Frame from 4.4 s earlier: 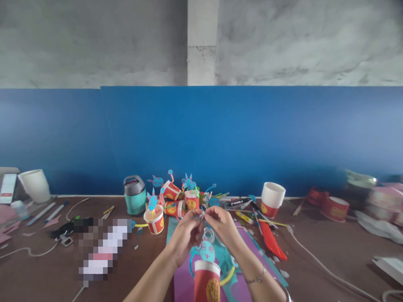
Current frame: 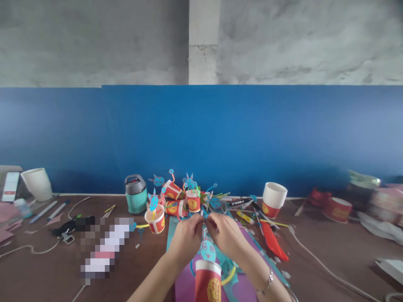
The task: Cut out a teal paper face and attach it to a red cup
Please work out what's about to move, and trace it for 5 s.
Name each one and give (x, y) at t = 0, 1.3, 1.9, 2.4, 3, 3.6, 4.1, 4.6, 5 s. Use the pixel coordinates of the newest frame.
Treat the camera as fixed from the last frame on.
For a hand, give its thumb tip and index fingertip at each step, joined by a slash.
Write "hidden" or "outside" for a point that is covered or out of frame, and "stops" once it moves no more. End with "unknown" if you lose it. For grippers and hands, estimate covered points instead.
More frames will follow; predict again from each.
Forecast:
red paper cup puppet with teal face: (208, 281) (208, 280) (206, 279) (204, 276) (205, 275) (206, 276) (209, 256) (203, 236) (205, 225)
left hand: (200, 222)/(207, 226) (199, 230)/(204, 230) (203, 245)/(202, 226) (205, 236)/(202, 218) (204, 235)/(202, 218) (207, 236)/(203, 218) (199, 221)/(193, 209) (189, 207)/(181, 201) (205, 222)/(204, 214)
right hand: (210, 221)/(209, 230) (209, 226)/(204, 226) (218, 228)/(212, 227) (220, 219)/(216, 219) (213, 223)/(212, 227) (216, 229)/(208, 223) (216, 206)/(216, 199) (205, 235)/(203, 219) (211, 223)/(209, 218)

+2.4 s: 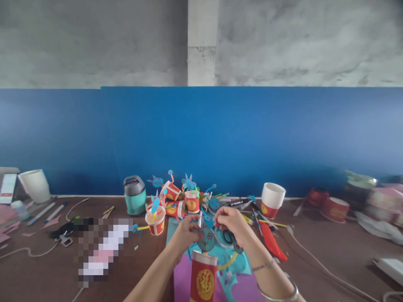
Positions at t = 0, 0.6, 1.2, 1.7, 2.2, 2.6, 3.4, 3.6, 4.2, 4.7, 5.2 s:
red paper cup puppet with teal face: (203, 277) (204, 276) (206, 277) (208, 257) (202, 237) (204, 225) (202, 223) (201, 223) (199, 223) (207, 231) (210, 233)
left hand: (204, 236)/(201, 218) (203, 236)/(201, 218) (206, 237)/(203, 219) (198, 221)/(192, 209) (188, 207)/(180, 202) (204, 222)/(203, 215) (202, 221)/(203, 219) (203, 221)/(203, 218) (205, 224)/(204, 218) (215, 238)/(212, 227) (218, 244)/(214, 230)
right hand: (219, 220)/(215, 219) (212, 223)/(211, 227) (215, 230)/(207, 223) (215, 206)/(215, 199) (204, 235)/(202, 220) (210, 224)/(208, 219) (203, 243)/(203, 253) (202, 240)/(204, 251) (206, 240)/(204, 242) (231, 216)/(231, 218) (228, 217)/(226, 221)

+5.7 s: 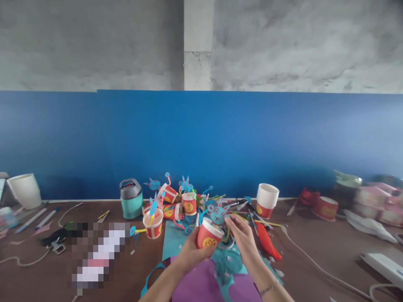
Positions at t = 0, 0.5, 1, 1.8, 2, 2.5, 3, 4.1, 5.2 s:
red paper cup puppet with teal face: (209, 235) (196, 224) (197, 225) (199, 224) (200, 226) (202, 227) (203, 228) (207, 221) (200, 225)
left hand: (218, 246)/(213, 232) (201, 225)/(197, 220) (202, 226)/(200, 221) (206, 229)/(203, 223) (207, 231)/(205, 222) (183, 212)/(179, 210) (184, 213)/(179, 214) (197, 221)/(196, 212) (206, 228)/(204, 226)
right hand: (226, 217)/(223, 217) (200, 244)/(201, 252) (202, 248)/(204, 255) (200, 243)/(203, 234) (201, 240)/(207, 228) (201, 239)/(206, 233) (205, 237)/(207, 236) (208, 230)/(208, 229) (201, 242)/(200, 252)

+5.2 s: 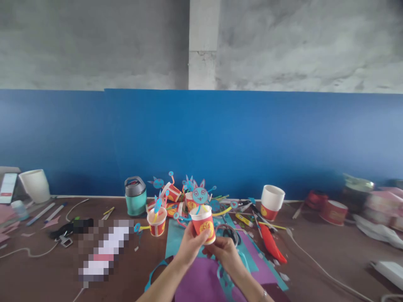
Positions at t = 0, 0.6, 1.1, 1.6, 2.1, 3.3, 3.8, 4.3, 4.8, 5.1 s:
red paper cup puppet with teal face: (203, 225) (200, 223) (212, 235) (211, 238) (209, 236) (206, 232) (212, 232) (217, 253) stops
left hand: (210, 228)/(207, 226) (207, 227)/(202, 220) (214, 248)/(211, 224) (209, 252)/(212, 229) (204, 246)/(209, 226) (212, 242)/(205, 220) (197, 225)/(198, 231) (209, 236)/(214, 242) (212, 239)/(213, 245) (211, 243)/(208, 246)
right hand: (204, 242)/(203, 252) (222, 228)/(219, 228) (221, 226)/(219, 227) (218, 230)/(217, 232) (216, 232)/(215, 232) (223, 223)/(223, 232) (227, 222)/(226, 229) (218, 226)/(214, 231) (216, 228)/(213, 231) (215, 230)/(211, 232)

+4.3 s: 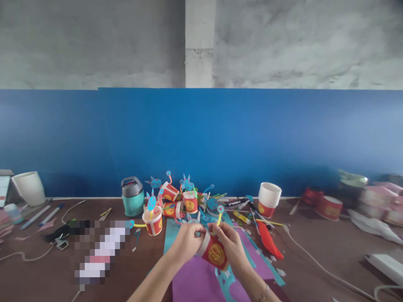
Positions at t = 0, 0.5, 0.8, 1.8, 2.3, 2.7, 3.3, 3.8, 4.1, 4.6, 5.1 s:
red paper cup puppet with teal face: (214, 251) (215, 252) (214, 253) (216, 250) (222, 234) (208, 236) (205, 239) (204, 237) (202, 236) (197, 225) (193, 225)
left hand: (207, 235)/(211, 240) (209, 237)/(211, 243) (208, 241)/(205, 244) (210, 236)/(211, 245) (206, 225)/(187, 208) (211, 230)/(206, 218) (215, 237)/(209, 220) (213, 235)/(196, 211) (212, 230)/(202, 214) (201, 222)/(192, 209) (200, 221)/(198, 215)
right hand: (215, 225)/(211, 230) (214, 226)/(210, 229) (213, 229)/(208, 230) (213, 229)/(210, 229) (228, 218)/(225, 211) (220, 223)/(214, 220) (218, 224)/(213, 228) (218, 222)/(211, 221) (219, 223)/(212, 217) (199, 247)/(200, 262) (238, 229)/(231, 228)

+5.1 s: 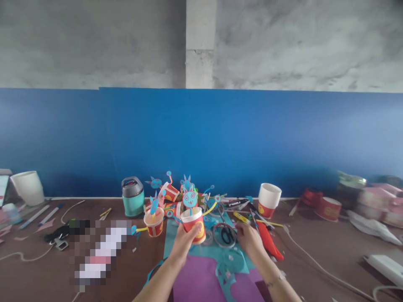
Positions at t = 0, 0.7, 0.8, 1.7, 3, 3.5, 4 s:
red paper cup puppet with teal face: (194, 226) (192, 223) (193, 222) (203, 232) (196, 224) (201, 229) hidden
black-handled scissors: (227, 236) (235, 229) (234, 231) (222, 260) (211, 272) (213, 278) (213, 278)
left hand: (201, 222)/(199, 216) (198, 220)/(194, 212) (198, 219)/(194, 212) (210, 232)/(207, 224) (198, 219)/(191, 210) (208, 230)/(198, 212) unknown

